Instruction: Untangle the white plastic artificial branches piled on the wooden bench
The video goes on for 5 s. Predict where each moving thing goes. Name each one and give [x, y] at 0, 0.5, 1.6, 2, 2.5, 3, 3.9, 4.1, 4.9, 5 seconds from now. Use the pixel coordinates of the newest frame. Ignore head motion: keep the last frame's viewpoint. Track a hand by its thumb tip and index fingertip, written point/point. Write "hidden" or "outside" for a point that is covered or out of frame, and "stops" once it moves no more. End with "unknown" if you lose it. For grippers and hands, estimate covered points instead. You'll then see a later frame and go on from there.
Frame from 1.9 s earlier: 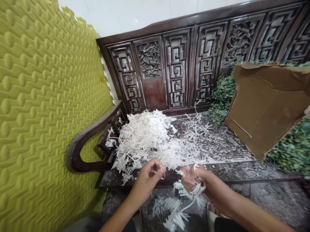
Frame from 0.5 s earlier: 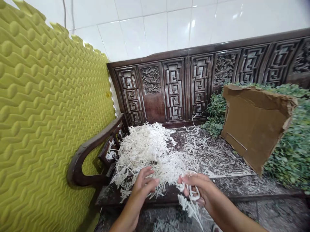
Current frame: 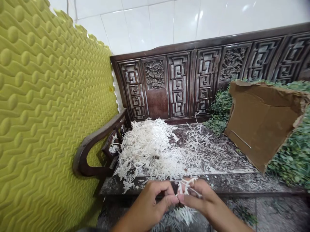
white plastic artificial branch: [186, 195] [186, 208] [209, 197] [189, 190] [176, 152] [186, 148] [177, 156] [176, 159] [170, 157] [170, 160]
left hand: [180, 196]/[173, 210] [179, 210]/[174, 225] [164, 178]/[163, 165] [175, 183]/[182, 184] [178, 170]/[176, 153] [170, 186]/[167, 177] [161, 153]/[165, 150] [159, 153]/[161, 157] [166, 174]/[163, 154] [167, 182]/[164, 153]
right hand: [179, 197]/[182, 198] [188, 216]/[189, 214] [212, 193]/[213, 198] [182, 174]/[184, 180] [175, 140]/[173, 142] [177, 137]/[175, 140] [166, 158]/[173, 161] [166, 159]/[172, 164] [161, 155]/[162, 156] [160, 155]/[160, 157]

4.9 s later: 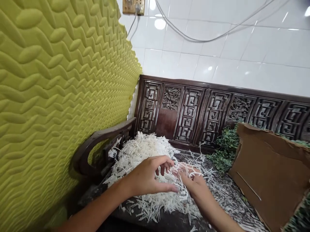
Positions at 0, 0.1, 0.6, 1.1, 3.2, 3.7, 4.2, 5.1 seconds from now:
white plastic artificial branch: [183, 174] [184, 177] [192, 179] [196, 184] hidden hidden [244, 196] outside
left hand: [178, 192]/[175, 169] [179, 202]/[177, 169] [182, 185]/[183, 172] [182, 176]/[187, 180] [178, 182]/[172, 202] [154, 154]/[158, 161] [160, 166]/[162, 154] outside/[187, 225]
right hand: [175, 169]/[172, 172] [174, 169]/[172, 172] [179, 175]/[181, 178] [183, 176]/[182, 183] unknown

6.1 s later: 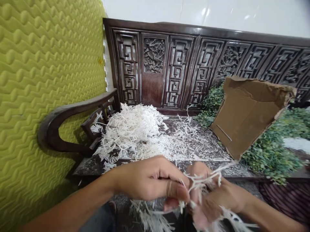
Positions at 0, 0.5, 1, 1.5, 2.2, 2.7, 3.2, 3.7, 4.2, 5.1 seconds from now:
white plastic artificial branch: [202, 190] [202, 176] [198, 175] [187, 161] [177, 155] [183, 161] [185, 164] [190, 204] [192, 206] [190, 173]
left hand: [194, 194]/[174, 209] [157, 142]/[156, 157] [148, 136]/[151, 126] [155, 141]/[158, 141] [170, 159]/[166, 157] [166, 147]/[164, 150] [174, 159]/[167, 174] [171, 218]/[160, 226] [152, 175]/[146, 183] [184, 178]/[173, 176]
right hand: [199, 228]/[201, 216] [199, 194]/[202, 189] [194, 203]/[203, 195] [177, 153]/[177, 161] [175, 156]/[171, 154] [174, 160]/[178, 162] [174, 163]/[178, 166] [195, 217]/[181, 229] [204, 217]/[192, 225] [182, 173]/[183, 174]

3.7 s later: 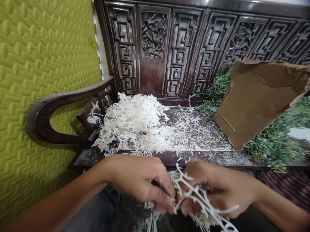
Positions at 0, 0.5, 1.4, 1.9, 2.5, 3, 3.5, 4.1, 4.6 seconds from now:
white plastic artificial branch: [194, 197] [195, 197] [194, 164] [197, 161] [191, 158] [188, 168] [190, 178] [189, 182] [185, 196]
left hand: [173, 212]/[162, 220] [153, 166]/[146, 174] [187, 170]/[175, 166] [172, 156]/[163, 170] [177, 164]/[176, 156] [173, 161]/[166, 166] [169, 157]/[164, 165] [173, 186]/[173, 174] [148, 129]/[150, 124]
right hand: [199, 209]/[184, 222] [208, 208]/[195, 216] [185, 164]/[186, 165] [190, 156]/[194, 163] [187, 161]/[189, 160] [185, 172]/[189, 172] [185, 178]/[185, 175] [185, 181]/[187, 191] [184, 205]/[176, 193]

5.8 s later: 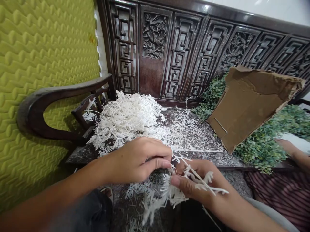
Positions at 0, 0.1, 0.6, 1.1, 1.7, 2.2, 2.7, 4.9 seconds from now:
white plastic artificial branch: [183, 180] [185, 180] [185, 177] [183, 170] [193, 198] [194, 185] [190, 184] [192, 178]
left hand: [171, 165]/[163, 175] [172, 163]/[163, 174] [136, 124]/[138, 121] [179, 174]/[165, 176] [144, 116]/[137, 129] [181, 179]/[181, 183] [145, 127]/[147, 123] [147, 130]/[147, 132]
right hand: [176, 185]/[179, 187] [177, 183]/[181, 188] [178, 171]/[187, 186] [175, 163]/[188, 182] [183, 207]/[193, 213] [187, 186]/[179, 182] [179, 184]/[176, 186] [187, 174]/[180, 179]

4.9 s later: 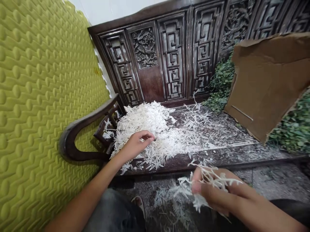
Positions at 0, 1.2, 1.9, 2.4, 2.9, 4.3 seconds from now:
white plastic artificial branch: [203, 184] [202, 127] [198, 150] [194, 146] [149, 147] [131, 151]
left hand: [154, 138]/[156, 140] [155, 158]/[146, 154] [197, 144]/[187, 146] [190, 137]/[183, 132] [132, 163]/[143, 146] [129, 158]/[132, 155]
right hand: [194, 181]/[193, 186] [187, 125]/[187, 129] [189, 167]/[183, 147] [174, 169]/[179, 138] [140, 138]/[144, 139] [135, 157]/[129, 159]

